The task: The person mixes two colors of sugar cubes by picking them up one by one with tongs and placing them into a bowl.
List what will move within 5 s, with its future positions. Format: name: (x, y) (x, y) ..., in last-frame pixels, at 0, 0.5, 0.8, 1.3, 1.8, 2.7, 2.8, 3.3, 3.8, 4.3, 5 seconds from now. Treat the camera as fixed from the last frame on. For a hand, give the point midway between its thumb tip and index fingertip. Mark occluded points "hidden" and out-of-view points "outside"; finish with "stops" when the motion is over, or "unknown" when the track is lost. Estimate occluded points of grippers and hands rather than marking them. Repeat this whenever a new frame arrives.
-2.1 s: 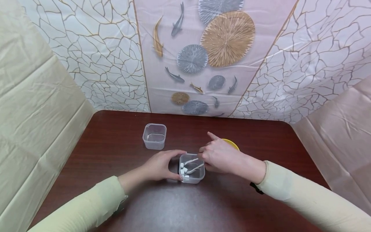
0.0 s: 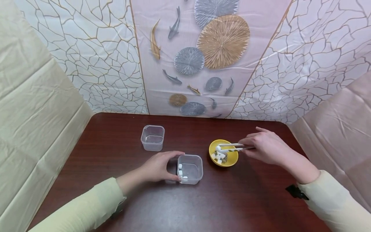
white-tipped tongs: (235, 147) (233, 146) (228, 146) (208, 157) (200, 162) (197, 165) (197, 164) (196, 163) (200, 161) (212, 156) (223, 151)
white sugar cube: (180, 166) (180, 166) (180, 166) (180, 166) (180, 166) (181, 167) (181, 168) (181, 167) (184, 165) (192, 158) (203, 152)
right hand: (244, 148) (240, 147) (234, 146) (214, 155) (207, 158) (204, 161) (204, 161) (203, 162) (209, 159) (219, 154) (232, 151)

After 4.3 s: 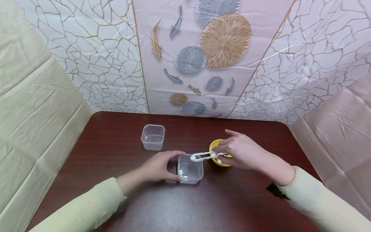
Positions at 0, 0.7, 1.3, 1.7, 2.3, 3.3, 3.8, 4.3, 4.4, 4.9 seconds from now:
white-tipped tongs: (213, 155) (224, 151) (241, 145) (241, 146) (234, 148) (206, 155) (203, 160) (201, 162) stops
white sugar cube: (193, 157) (204, 152) (221, 145) (222, 145) (220, 149) hidden hidden hidden hidden hidden
right hand: (220, 154) (233, 151) (250, 146) (248, 147) (240, 147) (212, 154) (208, 160) (205, 162) stops

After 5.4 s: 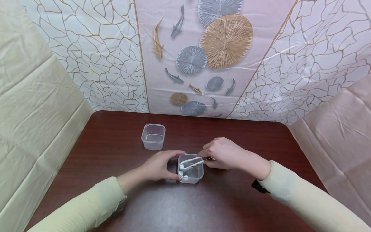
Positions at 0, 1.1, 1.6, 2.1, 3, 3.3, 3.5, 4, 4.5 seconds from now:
white-tipped tongs: (201, 160) (231, 147) (238, 147) (237, 148) (210, 157) (202, 162) (199, 163) stops
white sugar cube: (181, 167) (211, 148) (220, 148) (219, 150) hidden hidden hidden hidden hidden
right hand: (206, 160) (238, 147) (244, 148) (243, 149) (215, 156) (210, 162) (208, 163) (206, 161) (205, 163)

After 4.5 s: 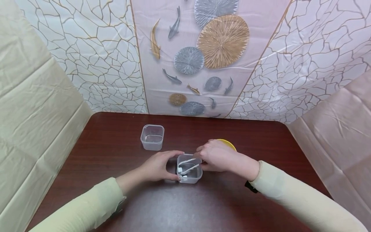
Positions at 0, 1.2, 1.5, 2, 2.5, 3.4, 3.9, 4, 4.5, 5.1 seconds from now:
white-tipped tongs: (197, 162) (221, 149) (232, 145) (240, 146) (239, 146) (208, 158) (200, 165) (199, 165) (198, 160) (197, 161)
white sugar cube: (180, 169) (200, 152) (213, 147) (223, 147) (223, 149) hidden hidden hidden hidden hidden
white sugar cube: (185, 177) (185, 177) (185, 177) (185, 177) (185, 177) (185, 177) (185, 177) (185, 176) (183, 168) (183, 169)
right hand: (204, 163) (227, 149) (239, 146) (248, 147) (247, 146) (214, 157) (210, 164) (210, 164) (205, 160) (204, 161)

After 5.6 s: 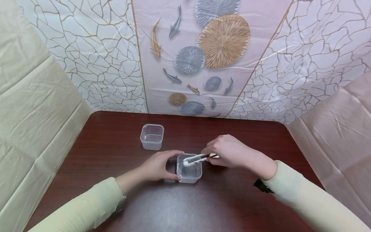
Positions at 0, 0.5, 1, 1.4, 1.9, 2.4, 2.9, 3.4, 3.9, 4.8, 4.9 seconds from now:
white-tipped tongs: (204, 157) (223, 147) (239, 144) (240, 147) (240, 145) (224, 148) (205, 157) (198, 166) (195, 165) (206, 155) (209, 153)
white sugar cube: (186, 162) (203, 150) (221, 145) (224, 150) (224, 153) hidden hidden hidden hidden hidden hidden
white sugar cube: (180, 177) (180, 177) (180, 177) (180, 177) (180, 177) (180, 177) (180, 177) (180, 177) (180, 173) (187, 159) (190, 157)
right hand: (211, 157) (230, 148) (246, 145) (249, 148) (246, 146) (230, 148) (211, 156) (206, 166) (203, 165) (213, 155) (217, 155)

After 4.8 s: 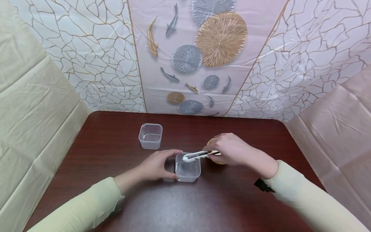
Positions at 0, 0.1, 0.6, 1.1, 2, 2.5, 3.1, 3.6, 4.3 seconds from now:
white-tipped tongs: (205, 154) (207, 152) (229, 146) (240, 149) (236, 143) (234, 140) (246, 137) (248, 137) (245, 144)
white sugar cube: (185, 159) (188, 156) (209, 148) (224, 150) (222, 151) hidden hidden hidden hidden
left hand: (185, 164) (184, 164) (185, 164) (185, 164) (184, 164) (183, 161) (160, 148) (145, 143) (136, 145)
right hand: (211, 154) (215, 153) (235, 147) (249, 150) (241, 144) (239, 141) (253, 139) (254, 139) (252, 151)

